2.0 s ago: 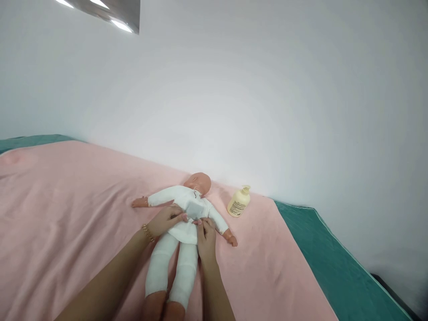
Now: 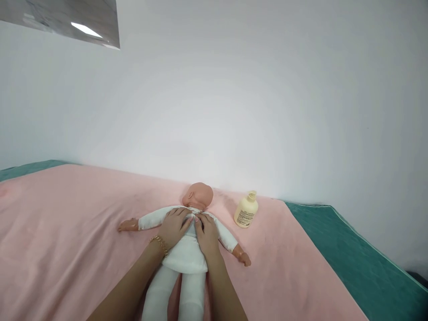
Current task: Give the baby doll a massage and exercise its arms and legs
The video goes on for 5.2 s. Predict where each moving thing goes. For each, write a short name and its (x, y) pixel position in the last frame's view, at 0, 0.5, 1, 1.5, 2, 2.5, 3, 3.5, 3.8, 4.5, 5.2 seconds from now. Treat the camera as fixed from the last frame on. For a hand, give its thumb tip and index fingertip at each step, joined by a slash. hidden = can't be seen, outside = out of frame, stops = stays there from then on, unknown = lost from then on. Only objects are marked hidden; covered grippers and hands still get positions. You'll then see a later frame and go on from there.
left hand: (191, 217)/(193, 213) (191, 217)/(194, 212) (186, 222)/(190, 224) (184, 269)/(188, 263) (182, 243)/(183, 254) (183, 236)/(187, 246) (183, 229)/(188, 237) (193, 219)/(195, 218) (192, 219)/(193, 221) (190, 216)/(192, 217) (188, 214)/(192, 211)
right hand: (198, 217)/(193, 216) (198, 217)/(195, 211) (207, 222)/(201, 223) (193, 252)/(192, 270) (197, 240)/(189, 252) (199, 236)/(191, 243) (200, 231)/(195, 240) (203, 220)/(199, 217) (197, 221)/(193, 220) (195, 220)/(192, 216) (204, 221)/(199, 216)

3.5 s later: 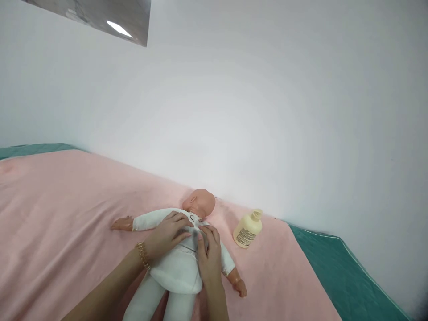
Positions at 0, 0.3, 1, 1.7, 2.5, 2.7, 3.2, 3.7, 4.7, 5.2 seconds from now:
left hand: (190, 230)/(193, 229) (190, 229)/(190, 232) (187, 226)/(190, 227) (186, 225)/(191, 221) (170, 293)/(175, 290) (172, 272)/(176, 274) (176, 261)/(178, 266) (178, 248)/(180, 254) (190, 227)/(192, 228) (188, 227)/(191, 226)
right hand: (201, 234)/(197, 228) (194, 233)/(190, 231) (193, 232)/(190, 227) (202, 235)/(198, 228) (184, 281)/(189, 296) (189, 267)/(179, 279) (190, 260)/(180, 268) (194, 252)/(185, 259) (201, 227)/(194, 229) (199, 228)/(194, 229)

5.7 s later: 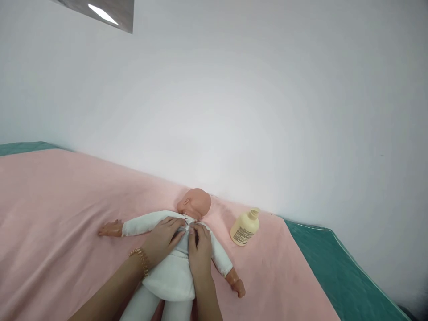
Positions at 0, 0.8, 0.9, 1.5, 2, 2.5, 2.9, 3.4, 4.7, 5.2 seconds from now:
left hand: (184, 229)/(187, 227) (175, 255)/(175, 262) (171, 268)/(172, 275) (163, 267)/(169, 278) (166, 255)/(172, 262) (170, 248)/(175, 254) (174, 245)/(178, 246) (184, 235)/(184, 230) (183, 232)/(187, 223) (160, 292)/(168, 287)
right hand: (194, 228)/(188, 226) (192, 256)/(183, 264) (188, 267)/(180, 279) (181, 273)/(173, 283) (185, 260)/(178, 268) (190, 251)/(183, 260) (192, 242)/(186, 252) (189, 232)/(186, 233) (201, 236)/(197, 230) (180, 282)/(168, 298)

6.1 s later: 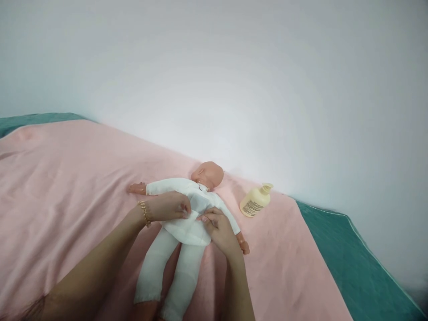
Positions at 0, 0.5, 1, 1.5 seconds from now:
left hand: (185, 216)/(189, 217) (188, 209)/(189, 212) (199, 198)/(199, 199) (198, 197)/(198, 198)
right hand: (203, 216)/(194, 219) (204, 211)/(197, 214) (204, 203)/(203, 196) (200, 203)/(201, 194)

